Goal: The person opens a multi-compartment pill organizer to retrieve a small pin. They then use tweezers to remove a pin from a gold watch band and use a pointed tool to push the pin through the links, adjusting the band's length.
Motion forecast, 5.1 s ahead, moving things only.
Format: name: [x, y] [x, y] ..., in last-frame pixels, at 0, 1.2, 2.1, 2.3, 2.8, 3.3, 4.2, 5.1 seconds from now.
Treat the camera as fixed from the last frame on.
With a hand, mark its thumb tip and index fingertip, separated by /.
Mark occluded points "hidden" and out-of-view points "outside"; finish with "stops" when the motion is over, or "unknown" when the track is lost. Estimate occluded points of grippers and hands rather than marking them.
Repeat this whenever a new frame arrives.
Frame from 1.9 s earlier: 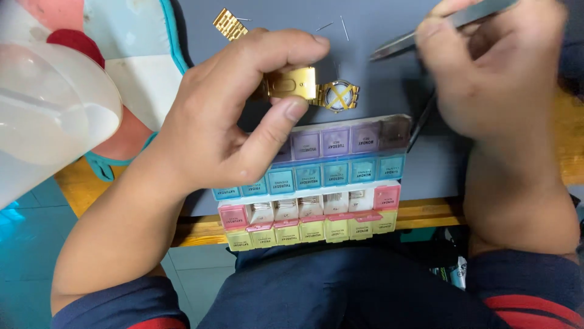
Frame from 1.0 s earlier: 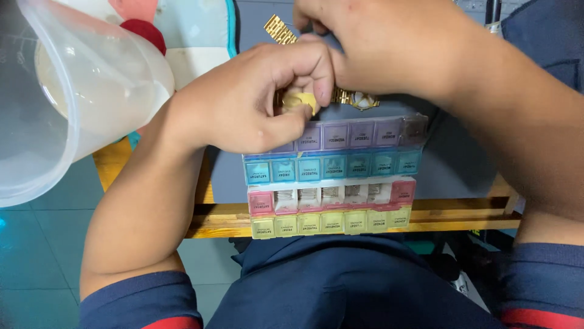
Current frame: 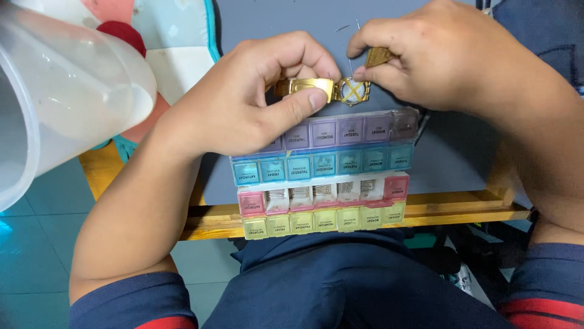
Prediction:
gold watch with band and clasp: [332, 90] [335, 107] [297, 98] [344, 86] [330, 88] [328, 89] [283, 85] [319, 97]
gold watch band segment: [378, 57] [397, 52] [394, 65] [393, 59] [359, 91] [357, 92] [369, 76] [351, 71]
small metal pin: [350, 66] hidden hidden [342, 79] [338, 83] [341, 82] hidden hidden
left hand: [326, 93]/[332, 87] [333, 104]/[324, 85] [354, 93]/[360, 87] [336, 64]/[347, 57] [331, 56]/[345, 66] [328, 59]/[343, 68] [340, 81]/[345, 71] [334, 68]/[341, 60]
right hand: [363, 73]/[362, 52] [369, 72]/[370, 77] [372, 88]/[363, 90] [384, 69]/[365, 43] [365, 83]/[354, 49] [365, 86]/[352, 51] [351, 73]/[350, 40] [328, 83]/[338, 45]

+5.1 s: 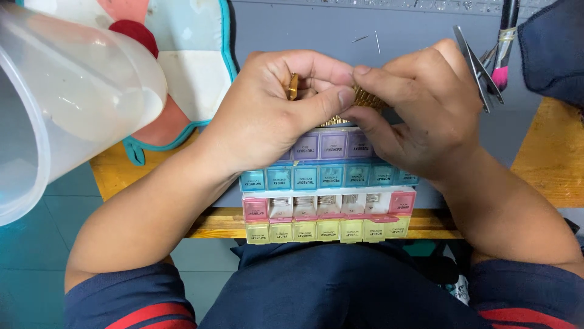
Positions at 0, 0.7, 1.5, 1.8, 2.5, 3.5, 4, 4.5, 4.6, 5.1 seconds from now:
gold watch with band and clasp: [334, 121] [304, 89] [346, 111] [345, 116] [347, 91] [344, 90] [350, 83] stops
gold watch band segment: [370, 98] [383, 98] [388, 109] [378, 121] [371, 127] hidden hidden hidden hidden hidden
left hand: [352, 93]/[359, 84] [351, 98]/[350, 84] [357, 116]/[356, 123] [350, 121]/[364, 121] [348, 124]/[358, 128] [358, 126]/[348, 139] [362, 135]/[360, 147] [359, 137]/[360, 146] [359, 137]/[360, 147] [359, 146]/[365, 147]
right hand: [345, 108]/[358, 70] [356, 104]/[371, 70] [372, 131]/[384, 92] [369, 139]/[379, 102] [364, 140]/[371, 113] [353, 139]/[361, 114] [351, 148]/[366, 133] stops

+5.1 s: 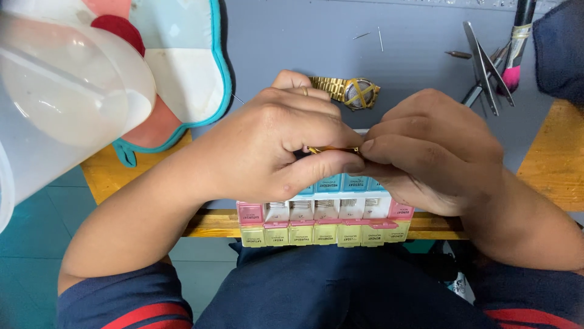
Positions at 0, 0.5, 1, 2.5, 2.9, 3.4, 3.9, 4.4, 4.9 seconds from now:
gold watch with band and clasp: [344, 90] [340, 92] [338, 92] [335, 93] [329, 95] [330, 93] [335, 90] [346, 79] [341, 79]
left hand: [358, 161]/[365, 160] [351, 158]/[360, 162] [343, 156]/[348, 170] [345, 155]/[352, 168] [341, 156]/[327, 175] [336, 157]/[309, 171] [345, 165]/[341, 173] [348, 171]/[345, 175] [345, 170]/[349, 174]
right hand: [350, 159]/[367, 147] [348, 162]/[366, 147] [343, 159]/[364, 148] [342, 161]/[364, 151] [342, 161]/[360, 149] [342, 165]/[356, 152] [349, 172]/[358, 160] [365, 169]/[362, 158] [364, 172]/[357, 162]

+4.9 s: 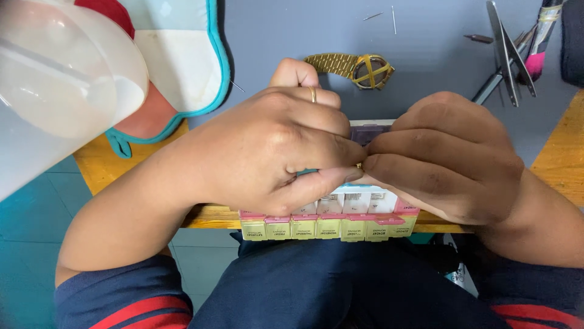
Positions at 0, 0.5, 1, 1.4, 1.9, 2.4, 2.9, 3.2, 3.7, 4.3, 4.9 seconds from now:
gold watch with band and clasp: [352, 68] [348, 70] [345, 71] [343, 72] [342, 72] [341, 75] stops
left hand: [355, 171]/[358, 173] [355, 168]/[355, 174] [352, 175]/[356, 178] [349, 171]/[348, 180] [346, 174]/[341, 184] [347, 179]/[331, 190] [351, 175]/[344, 182] [328, 160]/[310, 181] [347, 167]/[340, 181] [341, 168]/[313, 185] [352, 181]/[346, 187]
right hand: [375, 172]/[366, 160] [362, 167]/[366, 160] [362, 176]/[366, 166] [360, 177]/[365, 166] [358, 177]/[363, 166] [365, 182]/[362, 171] [358, 176]/[367, 165] [357, 172]/[364, 161] [352, 175]/[361, 164] [355, 176]/[364, 165] [356, 181]/[366, 166]

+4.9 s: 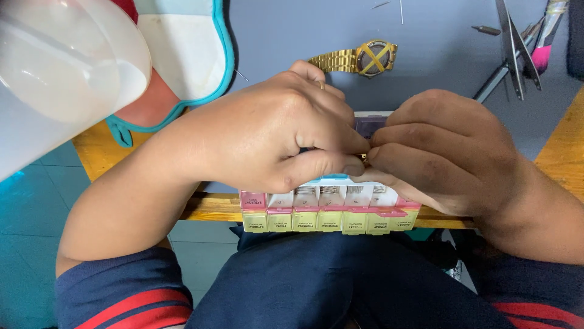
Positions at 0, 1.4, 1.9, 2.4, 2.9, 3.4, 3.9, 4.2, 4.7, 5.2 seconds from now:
left hand: [360, 166]/[353, 174] [363, 158]/[362, 165] [364, 160]/[352, 171] [362, 164]/[357, 172] [361, 164]/[353, 174] [363, 162]/[349, 175] [363, 165]/[343, 171] [362, 164]/[341, 171] [363, 179]/[351, 184] [359, 177]/[309, 166]
right hand: [363, 169]/[373, 152] [370, 161]/[377, 148] [372, 166]/[379, 151] [372, 167]/[375, 154] [370, 171]/[375, 153] [374, 168]/[371, 157] [366, 171]/[370, 156] [370, 165]/[370, 151] [368, 175]/[368, 160] [367, 169]/[367, 164]

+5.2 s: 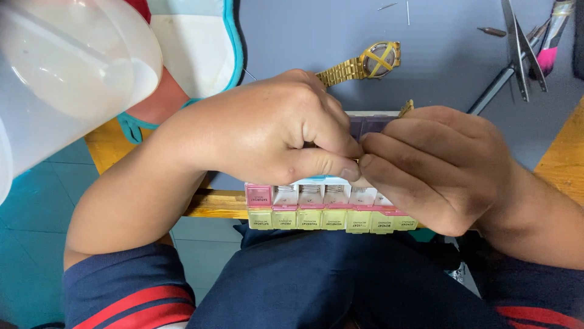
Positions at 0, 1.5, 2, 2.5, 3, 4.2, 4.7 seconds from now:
gold watch with band and clasp: [359, 68] [401, 46] [410, 54] [414, 60] [393, 54] [381, 40] [382, 41]
gold watch band segment: [405, 110] [401, 95] [404, 90] [410, 100] [405, 92] [396, 79] [397, 79]
black pointed pin-pusher tool: [499, 81] [499, 81] [499, 81] outside hidden hidden hidden
left hand: [365, 172]/[315, 162] [388, 141]/[382, 147] [389, 128]/[381, 138] [394, 135]/[377, 145] [386, 137]/[384, 142] [389, 127]/[382, 135] [390, 127]/[382, 136]
right hand: [372, 165]/[372, 160] [518, 96]/[532, 55] [525, 121]/[488, 110] outside [534, 96]/outside [423, 166]/[451, 152] [426, 168]/[450, 160]

